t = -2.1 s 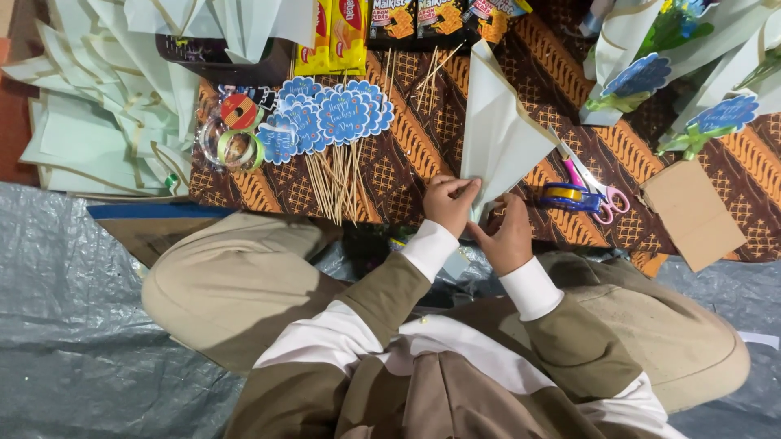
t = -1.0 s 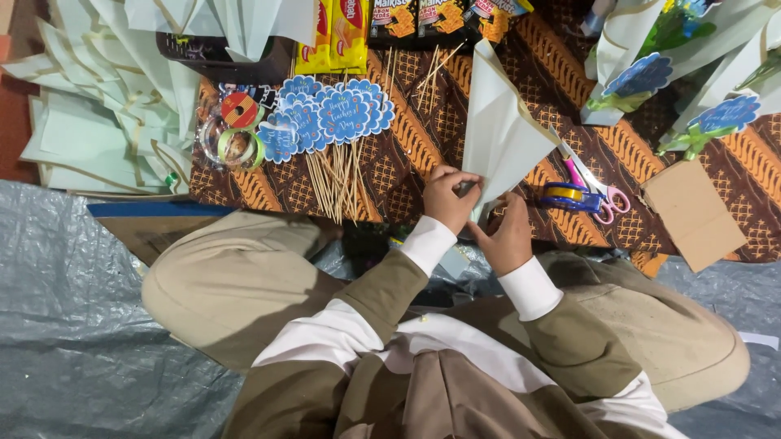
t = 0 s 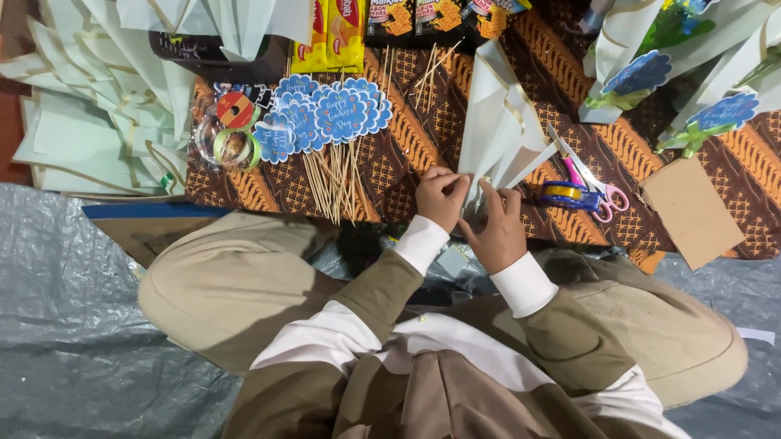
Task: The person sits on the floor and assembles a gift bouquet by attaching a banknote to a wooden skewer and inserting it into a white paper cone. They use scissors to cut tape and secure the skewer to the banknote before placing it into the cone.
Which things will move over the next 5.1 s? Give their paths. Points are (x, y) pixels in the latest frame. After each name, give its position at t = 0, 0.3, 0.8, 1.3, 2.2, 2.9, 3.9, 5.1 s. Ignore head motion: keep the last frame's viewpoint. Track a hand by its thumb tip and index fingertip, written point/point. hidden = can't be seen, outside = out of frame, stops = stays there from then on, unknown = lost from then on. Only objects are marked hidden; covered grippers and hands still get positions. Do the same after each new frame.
left hand: (465, 181)/(465, 179) (470, 181)/(461, 177) (463, 178)/(458, 176) (463, 179)/(456, 173) (453, 180)/(455, 164) (467, 180)/(457, 177) (446, 173)/(438, 168) (458, 180)/(451, 179)
right hand: (459, 222)/(484, 184) (456, 221)/(483, 180) (451, 219)/(470, 181) (445, 219)/(470, 180) (444, 221)/(479, 179) (445, 221)/(479, 180) (486, 201)/(497, 197) (484, 202)/(500, 197)

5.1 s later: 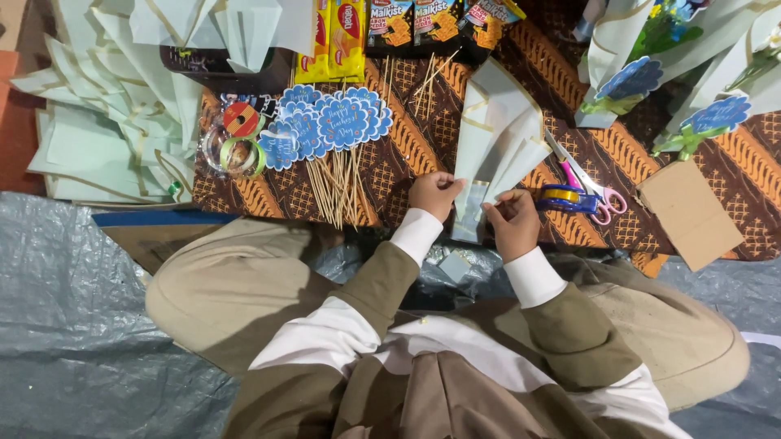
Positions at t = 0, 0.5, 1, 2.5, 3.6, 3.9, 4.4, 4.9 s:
white paper cone with gold trim: (493, 146) (490, 148) (497, 151) (513, 141) (490, 129) (490, 129) (524, 166) (523, 153)
left hand: (460, 184)/(453, 183) (458, 201)/(439, 182) (479, 220)/(455, 188) (463, 220)/(464, 200) (456, 216)/(420, 169) (457, 219)/(425, 171) (467, 236)/(452, 182) (462, 235)/(448, 183)
right hand: (486, 205)/(502, 200) (496, 195)/(514, 190) (493, 205)/(497, 202) (475, 155)/(484, 160) (551, 148)/(551, 146) (562, 131)/(550, 130) (525, 125)/(548, 74) (571, 96)/(603, 57)

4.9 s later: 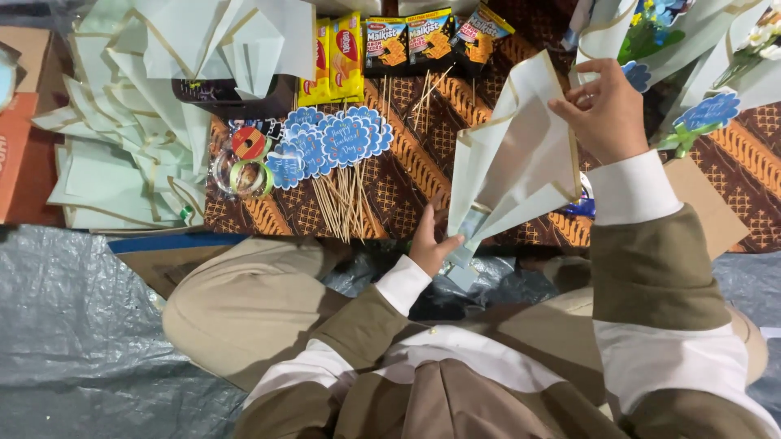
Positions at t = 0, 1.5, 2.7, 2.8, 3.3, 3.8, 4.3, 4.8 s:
white paper cone with gold trim: (512, 161) (533, 206) (491, 131) (487, 132) (486, 130) (485, 137) (487, 136) (484, 157)
left hand: (460, 243)/(444, 193) (467, 238)/(454, 223) (460, 212)/(446, 186) (460, 214)/(446, 187) (472, 206)/(446, 179) (472, 205)/(446, 178) (475, 202)/(447, 180) (460, 198)/(444, 191)
right hand: (555, 105)/(582, 68) (553, 143)/(536, 140) (540, 134)/(543, 104) (569, 100)/(578, 74) (488, 200)/(492, 192) (488, 195)/(490, 193) (487, 197)/(491, 194) (481, 204)/(485, 204)

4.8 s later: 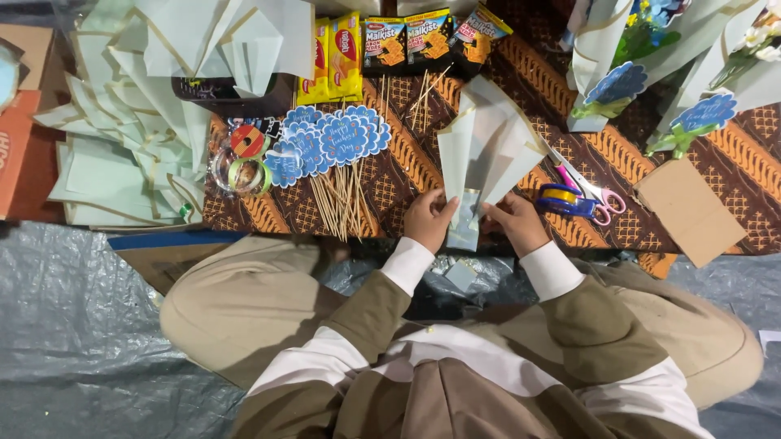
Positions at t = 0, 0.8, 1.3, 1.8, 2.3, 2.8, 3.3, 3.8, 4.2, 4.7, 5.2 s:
white paper cone with gold trim: (484, 159) (485, 156) (481, 154) (499, 157) (499, 157) (511, 161) (507, 136) (492, 148) (471, 151) stops
left hand: (461, 199)/(444, 192) (447, 182)/(430, 172) (440, 182)/(434, 170) (432, 152)/(438, 141) (473, 213)/(459, 186) (477, 242)/(465, 224) (467, 222)/(448, 193) (463, 215)/(439, 193) (450, 145)/(432, 141) (449, 1)/outside (441, 2)/outside
right hand: (481, 205)/(486, 205) (479, 209)/(487, 209) (469, 211)/(488, 220) (492, 219)/(503, 226) (520, 223)/(527, 224) (479, 271)/(490, 239) (461, 236)/(477, 235) (500, 255)/(506, 254) (534, 116)/(525, 122) outside outside

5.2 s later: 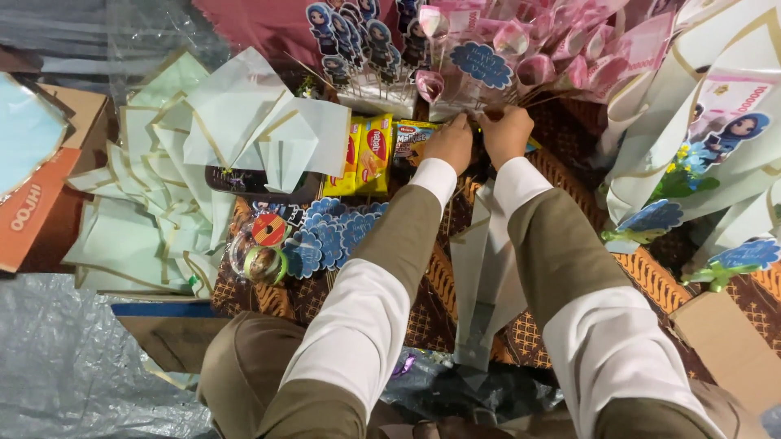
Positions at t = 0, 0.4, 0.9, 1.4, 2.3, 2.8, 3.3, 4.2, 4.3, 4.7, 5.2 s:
pink banknote in plastic sleeve: hidden hidden hidden hidden hidden hidden (530, 69) (496, 261) (477, 270) (463, 274) (434, 255)
wooden skewer: hidden hidden hidden hidden hidden hidden hidden (512, 321) (495, 301) (474, 302) (451, 287)
left hand: (457, 145)/(464, 126) (460, 133)/(467, 120) (460, 132)/(465, 132) (458, 135)/(464, 132) (460, 134)/(465, 126) (455, 162)/(464, 129) (444, 172)/(459, 153) (460, 297)/(450, 264) (451, 303)/(463, 267) (451, 287)/(463, 284) (424, 269)/(435, 264)
right hand: (483, 114)/(492, 112) (483, 106)/(491, 108) (479, 107)/(487, 111) (481, 109)/(485, 106) (474, 110)/(482, 115) (476, 98)/(484, 117) (497, 126)/(506, 129) (515, 333)/(517, 338) (517, 337)/(516, 344) (495, 346)/(497, 344) (489, 361)/(489, 347)

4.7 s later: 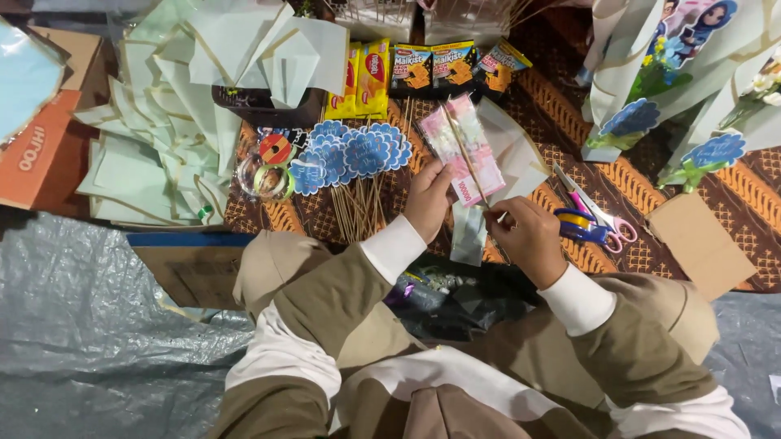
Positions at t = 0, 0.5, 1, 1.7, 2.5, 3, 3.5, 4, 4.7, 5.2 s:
pink banknote in plastic sleeve: (463, 149) (433, 135) (432, 143) (456, 147) (462, 162) (406, 117) (484, 162) (490, 163) (484, 165) (428, 140)
wooden skewer: (472, 173) (450, 166) (446, 185) (468, 180) (471, 196) (475, 218) (529, 199) (493, 203) (476, 219) (468, 258)
left hand: (450, 164)/(462, 162) (423, 148)/(434, 144) (419, 149)/(415, 131) (450, 162)/(454, 129) (442, 158)/(444, 136) (399, 135)/(383, 100) (471, 190)/(469, 135) (482, 185)/(486, 155) (471, 186)/(479, 158) (417, 145)/(416, 117)
right hand: (491, 214)/(493, 210) (484, 234)/(485, 221) (473, 247)/(476, 241) (480, 219)/(474, 212) (475, 213)/(471, 216) (485, 228)/(480, 228) (501, 191)/(501, 173) (491, 195)/(489, 189) (489, 199)/(474, 198) (460, 250)/(454, 250)

